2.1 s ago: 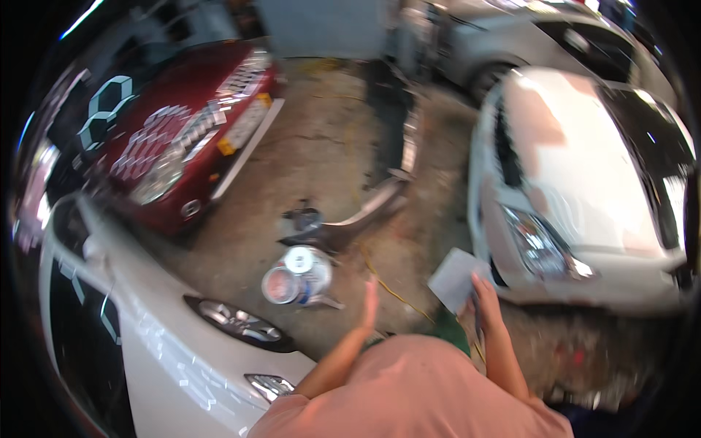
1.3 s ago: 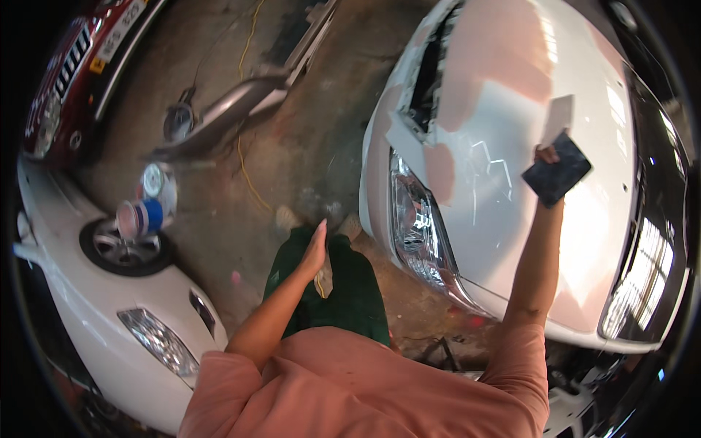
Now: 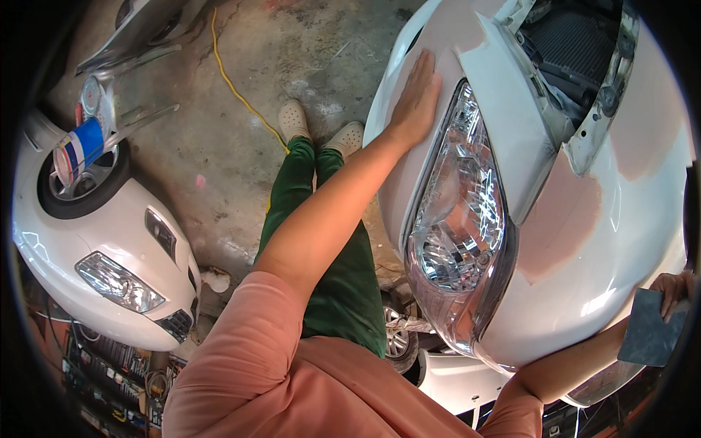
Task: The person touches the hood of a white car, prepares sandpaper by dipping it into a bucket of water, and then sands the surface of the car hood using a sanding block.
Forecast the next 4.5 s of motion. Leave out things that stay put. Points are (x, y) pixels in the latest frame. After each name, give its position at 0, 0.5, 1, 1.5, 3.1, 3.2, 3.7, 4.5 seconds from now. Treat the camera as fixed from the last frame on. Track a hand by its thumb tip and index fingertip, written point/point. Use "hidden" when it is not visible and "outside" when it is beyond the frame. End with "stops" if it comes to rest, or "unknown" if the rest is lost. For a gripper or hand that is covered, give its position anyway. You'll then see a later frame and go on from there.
left hand: (435, 76)/(425, 54) (404, 175)/(396, 143) (434, 52)/(428, 37) (408, 117)/(403, 98) (446, 103)/(464, 79) (445, 104)/(466, 81) (428, 83)/(395, 49) (438, 188)/(417, 148)

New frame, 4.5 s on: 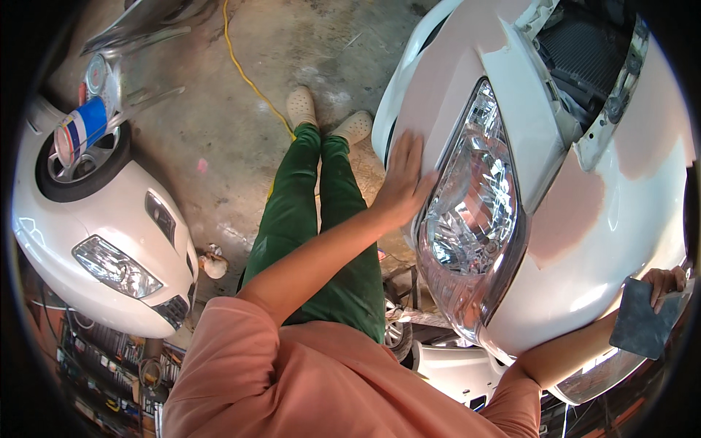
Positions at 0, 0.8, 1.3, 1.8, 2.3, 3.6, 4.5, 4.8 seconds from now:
mottled grey metal putty spreader: hidden (587, 388) (559, 400) (94, 315) (48, 265) hidden (34, 243) (55, 209)
blue-grey metal putty spreader: (644, 320) (525, 416) (507, 436) (229, 424) (93, 316) hidden hidden (49, 176)
left hand: (433, 179)/(414, 138) (489, 105)/(477, 90) (240, 189)/(225, 168) (122, 280)/(142, 257) (73, 287)/(71, 260) unknown

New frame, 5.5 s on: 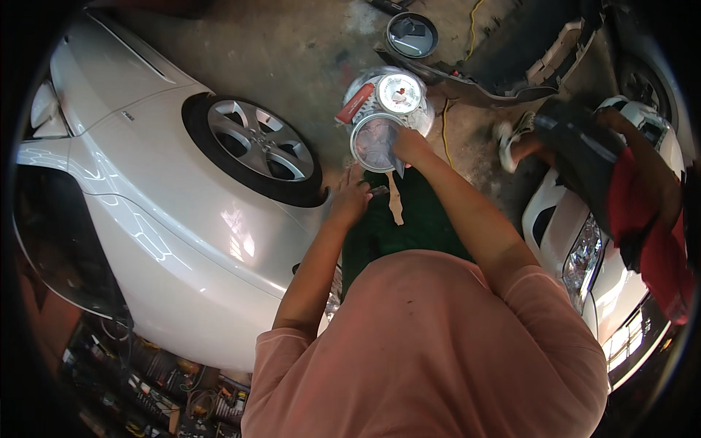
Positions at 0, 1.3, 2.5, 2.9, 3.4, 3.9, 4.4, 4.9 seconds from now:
mottled grey metal putty spreader: (376, 192) (380, 201) (369, 191) (338, 166) (383, 140) (391, 145) (422, 179) (525, 315)
blue-grey metal putty spreader: (394, 153) (391, 140) (394, 150) (421, 170) (451, 197) (404, 177) (460, 248) (544, 323)
left hand: (370, 197)/(364, 190) (373, 201)/(370, 200) (359, 197)/(355, 193) (328, 160)/(329, 154) (367, 129)/(377, 128) (375, 140)/(386, 138) (395, 175)/(415, 159) (519, 317)/(531, 294)
right hand: (401, 144)/(400, 140) (398, 143)/(394, 147) (400, 149)/(403, 141) (428, 171)/(428, 157) (460, 200)/(461, 178) (418, 184)/(416, 159) (502, 266)/(500, 253) (531, 319)/(545, 341)

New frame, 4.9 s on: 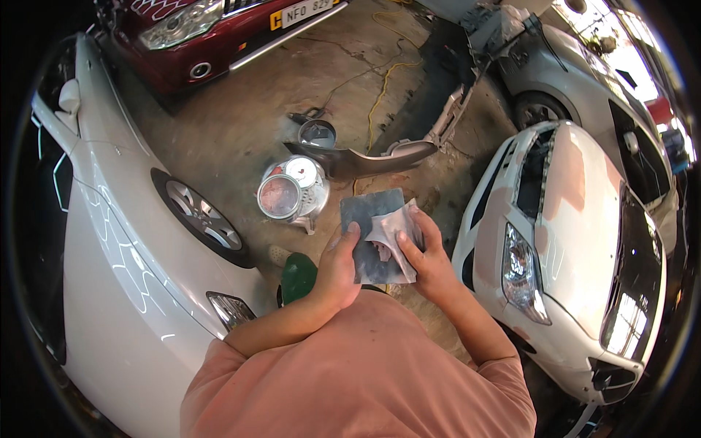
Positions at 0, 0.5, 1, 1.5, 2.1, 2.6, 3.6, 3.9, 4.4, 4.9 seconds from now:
mottled grey metal putty spreader: (369, 232) (406, 262) (396, 260) (379, 278) (379, 284) (378, 266) (401, 275) (400, 276) (395, 281) (450, 296)
blue-grey metal putty spreader: (399, 238) (438, 263) (445, 247) (441, 241) (445, 234) (449, 234) (477, 244) (475, 243) (472, 243) (473, 221)
left hand: (352, 222)/(365, 214) (394, 249)/(409, 241) (378, 246)/(397, 241) (367, 252)/(376, 242) (372, 259)/(378, 248) (369, 247)/(375, 230) (402, 249)/(406, 237) (400, 252)/(404, 240) (394, 256)/(397, 243) (448, 270)/(453, 263)
right hand: (402, 259)/(393, 234) (442, 277)/(432, 266) (451, 261)/(435, 249) (438, 257)/(423, 248) (440, 260)/(434, 249) (464, 249)/(450, 225) (467, 270)/(462, 268) (464, 271)/(459, 268) (462, 269)/(458, 264) (457, 237)/(461, 220)

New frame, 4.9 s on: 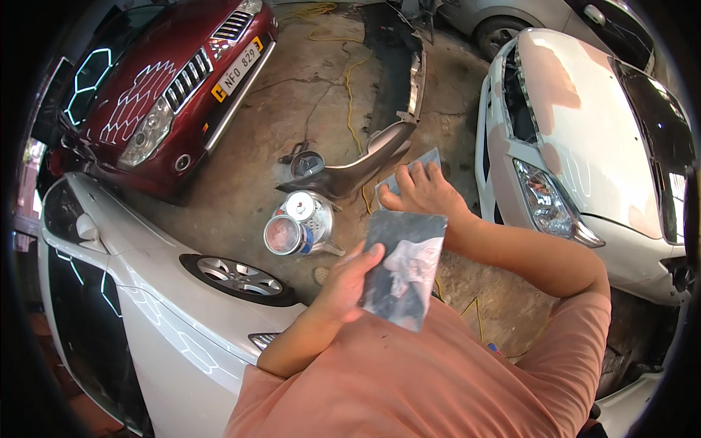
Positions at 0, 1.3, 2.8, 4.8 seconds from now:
mottled grey metal putty spreader: (401, 268) (374, 230) (380, 214) (326, 205)
blue-grey metal putty spreader: (407, 181) (455, 186) (419, 245) (410, 222)
left hand: (376, 243)/(397, 233) (356, 217)/(369, 209) (368, 213)/(376, 205) (299, 198)/(311, 187)
right hand: (402, 204)/(391, 186) (475, 201)/(459, 182) (419, 260)/(411, 246) (421, 233)/(414, 213)

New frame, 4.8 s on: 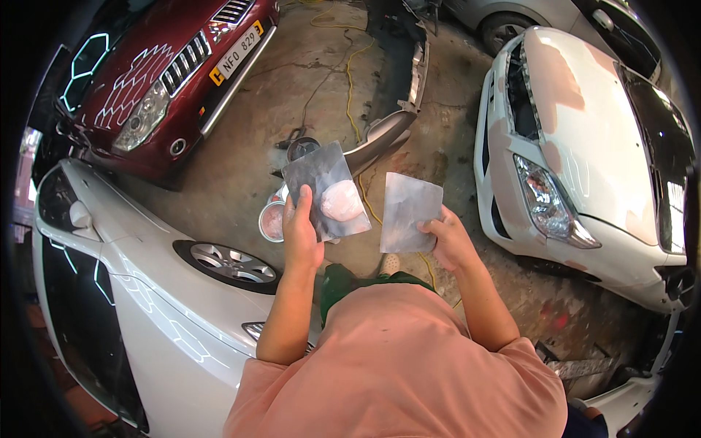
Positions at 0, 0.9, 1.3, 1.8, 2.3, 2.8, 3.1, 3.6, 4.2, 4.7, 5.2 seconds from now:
mottled grey metal putty spreader: (326, 193) (333, 186) (340, 194) (359, 176) (358, 180) (344, 206) (334, 206) (362, 234) (359, 229) (367, 204) (356, 187)
blue-grey metal putty spreader: (411, 214) (407, 227) (407, 237) (390, 242) (392, 240) (406, 192) (404, 193) (406, 186) (412, 183) (419, 181) (390, 231)
left hand: (298, 185)/(311, 174) (314, 178)/(322, 166) (321, 183)/(328, 171) (342, 161)/(347, 153) (344, 161)/(353, 156) (332, 185)/(341, 180) (325, 185)/(335, 181) (356, 214)/(363, 206) (351, 209)/(357, 200) (349, 195)/(358, 186) (346, 184)/(345, 179)
right hand: (422, 225)/(415, 204) (419, 232)/(406, 210) (417, 240)/(405, 218) (405, 245)/(391, 225) (406, 241)/(392, 223) (421, 209)/(408, 194) (420, 211)/(405, 198) (423, 204)/(412, 187) (427, 198)/(415, 181) (441, 200)/(424, 182) (396, 255)/(379, 246)

